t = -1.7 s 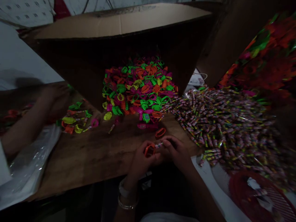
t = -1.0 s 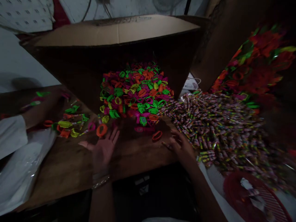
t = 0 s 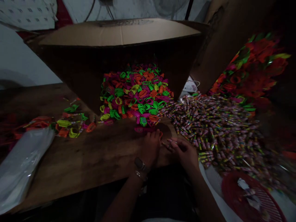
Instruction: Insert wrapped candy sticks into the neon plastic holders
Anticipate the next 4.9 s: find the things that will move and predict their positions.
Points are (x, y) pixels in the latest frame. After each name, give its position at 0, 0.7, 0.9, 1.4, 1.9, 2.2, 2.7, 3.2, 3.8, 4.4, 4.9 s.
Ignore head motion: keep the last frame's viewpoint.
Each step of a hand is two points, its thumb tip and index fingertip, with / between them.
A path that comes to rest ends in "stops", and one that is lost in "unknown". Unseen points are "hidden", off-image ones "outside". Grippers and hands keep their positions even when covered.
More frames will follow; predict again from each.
orange plastic holder: (159, 134) (146, 154) (147, 153) (100, 127) hidden hidden hidden hidden hidden hidden hidden
wrapped candy stick: (173, 142) (158, 150) (156, 150) hidden hidden hidden hidden hidden hidden hidden hidden
pink plastic holder: (139, 129) (139, 129) (139, 129) (139, 129) (142, 131) (144, 131) (140, 138) (138, 149) (141, 153) (144, 152) (143, 149)
wrapped candy stick: hidden hidden hidden hidden hidden hidden (153, 137) (147, 151) (152, 148) (153, 150) (153, 145)
left hand: (160, 139)/(160, 130) (158, 160)/(154, 153) (155, 158)/(152, 152) (78, 139)/(104, 127) (141, 126)/(138, 127) (146, 132)/(146, 130) (143, 140)/(145, 139) (141, 150)/(137, 138) (137, 140)/(143, 145) (147, 143)/(150, 151) (153, 152)/(147, 142)
right hand: (170, 141)/(170, 140) (160, 149)/(157, 149) (159, 148)/(156, 147) (169, 141)/(173, 128) (176, 132)/(170, 128) (176, 134)/(172, 129) (152, 140)/(152, 133) (143, 157)/(143, 147) (152, 148)/(153, 144) (156, 148)/(155, 147) (153, 144)/(153, 141)

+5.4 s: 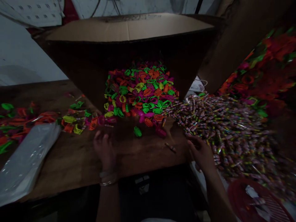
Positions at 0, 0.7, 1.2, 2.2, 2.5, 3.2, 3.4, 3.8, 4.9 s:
green plastic holder: (137, 131) (140, 151) (143, 155) (145, 155) (142, 151) (67, 137) stops
pink plastic holder: (160, 132) (160, 132) (160, 132) (160, 132) (160, 132) (160, 132) (159, 129) (162, 134) (146, 153)
wrapped candy stick: hidden hidden hidden hidden hidden hidden hidden (174, 136) (158, 146)
left hand: (107, 132)/(105, 129) (144, 157)/(136, 147) (147, 162)/(147, 145) (153, 157)/(151, 152) (148, 146)/(148, 149) (160, 131)/(157, 133) (165, 131)/(156, 128) (166, 139)/(165, 128) (155, 158)/(152, 154)
right hand: (187, 140)/(186, 136) (185, 139)/(184, 138) (156, 152)/(154, 149) (160, 149)/(157, 148) (159, 148)/(152, 140) (186, 135)/(180, 133) (182, 135)/(178, 132) (174, 137)/(172, 135) (158, 146)/(159, 141)

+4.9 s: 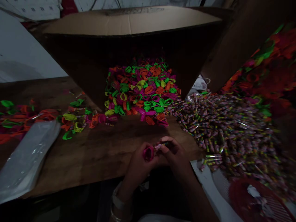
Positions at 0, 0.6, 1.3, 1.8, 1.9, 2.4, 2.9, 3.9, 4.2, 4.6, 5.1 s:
pink plastic holder: (148, 153) (141, 146) hidden hidden hidden hidden hidden hidden hidden hidden hidden
wrapped candy stick: (160, 146) (153, 140) hidden hidden hidden hidden hidden hidden hidden hidden hidden
pink plastic holder: (143, 116) (143, 116) (142, 117) (149, 136) (149, 139) (145, 151) (144, 150) hidden hidden hidden hidden
wrapped candy stick: hidden hidden hidden (157, 135) (157, 140) (158, 146) (156, 146) hidden hidden hidden hidden
pink plastic holder: hidden hidden hidden (141, 117) (141, 117) (141, 117) (141, 117) (143, 117) (148, 136) (147, 145) (145, 151)
wrapped candy stick: hidden hidden hidden hidden hidden hidden hidden (168, 128) (159, 136) (153, 148) (164, 146)
left hand: (156, 157)/(154, 153) (145, 139)/(146, 141) (146, 119)/(146, 118) (149, 141)/(144, 143) (150, 147)/(142, 138) (151, 151)/(151, 147) (154, 146)/(153, 149) (145, 119)/(144, 116) (148, 136)/(148, 130) (148, 145)/(149, 135) (157, 151)/(156, 147)
right hand: (160, 146)/(161, 141) (154, 144)/(156, 132) (189, 132)/(184, 132) (155, 138)/(153, 135) (155, 142)/(152, 139) (161, 146)/(158, 143) (154, 143)/(149, 146) (166, 129)/(162, 127) (156, 139)/(151, 131) (154, 153)/(148, 141) (166, 147)/(162, 144)

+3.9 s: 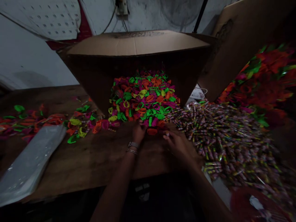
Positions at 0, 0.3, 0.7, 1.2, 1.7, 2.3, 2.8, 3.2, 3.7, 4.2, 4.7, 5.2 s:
pink plastic holder: (144, 124) (149, 142) (147, 150) (145, 155) (147, 157) hidden hidden hidden hidden hidden hidden hidden
wrapped candy stick: (168, 135) (159, 141) (153, 153) (163, 152) (159, 153) hidden hidden hidden hidden hidden hidden hidden
orange plastic holder: (152, 131) (152, 131) (152, 131) (152, 131) (152, 131) (152, 131) (151, 131) (151, 139) (151, 148) (153, 150) stops
wrapped candy stick: hidden hidden hidden hidden hidden hidden hidden (165, 138) (170, 145) (165, 145) stops
left hand: (146, 125)/(145, 123) (148, 141)/(148, 136) (149, 151)/(150, 141) (156, 156)/(156, 152) (157, 155)/(156, 159) (104, 132)/(108, 131) (151, 132)/(151, 128) (151, 135)/(151, 135) (155, 146)/(158, 145) (157, 152)/(158, 145) (154, 154)/(157, 145) (158, 151)/(159, 144)
right hand: (166, 136)/(162, 133) (156, 144)/(151, 137) (154, 158)/(148, 147) (165, 152)/(162, 149) (164, 155)/(154, 155) (171, 147)/(169, 138) (179, 130)/(175, 126) (168, 132)/(164, 128) (171, 144)/(167, 139) (167, 144)/(167, 141) stops

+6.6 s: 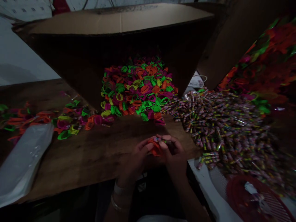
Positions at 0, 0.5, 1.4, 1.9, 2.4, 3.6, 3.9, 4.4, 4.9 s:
orange plastic holder: (154, 147) (146, 158) (143, 150) (139, 143) hidden hidden hidden hidden hidden
wrapped candy stick: (162, 141) (161, 145) (156, 143) (147, 136) hidden hidden hidden hidden hidden
green plastic holder: (145, 117) (145, 117) (145, 117) (145, 117) (145, 117) (146, 148) (142, 145) (84, 110) (84, 110)
left hand: (154, 143)/(157, 138) (147, 145)/(151, 149) (152, 145)/(150, 149) (140, 142)/(139, 141) (113, 121)/(115, 121) (157, 153)/(153, 148) (153, 142)/(153, 147) (60, 126)/(79, 126) (148, 118)/(147, 117)
right hand: (161, 141)/(162, 138) (162, 143)/(163, 139) (156, 145)/(158, 142) (157, 142)/(159, 129) (183, 127)/(180, 124) (158, 145)/(155, 143) (157, 142)/(149, 142) (175, 142)/(174, 135) (169, 147)/(165, 146)

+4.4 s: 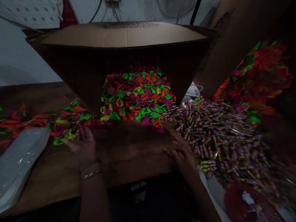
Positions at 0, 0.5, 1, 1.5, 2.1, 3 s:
pink plastic holder: (145, 121) (143, 122) (146, 149) (148, 156) (146, 158) (138, 162)
wrapped candy stick: (167, 152) (167, 153) (160, 150) (162, 150) (161, 155) (149, 159)
left hand: (59, 130)/(77, 131) (147, 124)/(147, 123) (152, 151)/(150, 147) (154, 158)/(154, 153) (157, 158)/(156, 158) (149, 161)/(148, 157)
right hand: (173, 149)/(172, 142) (167, 154)/(164, 153) (158, 151)/(160, 142) (162, 151)/(162, 148) (165, 156)/(157, 155) (159, 159)/(149, 160)

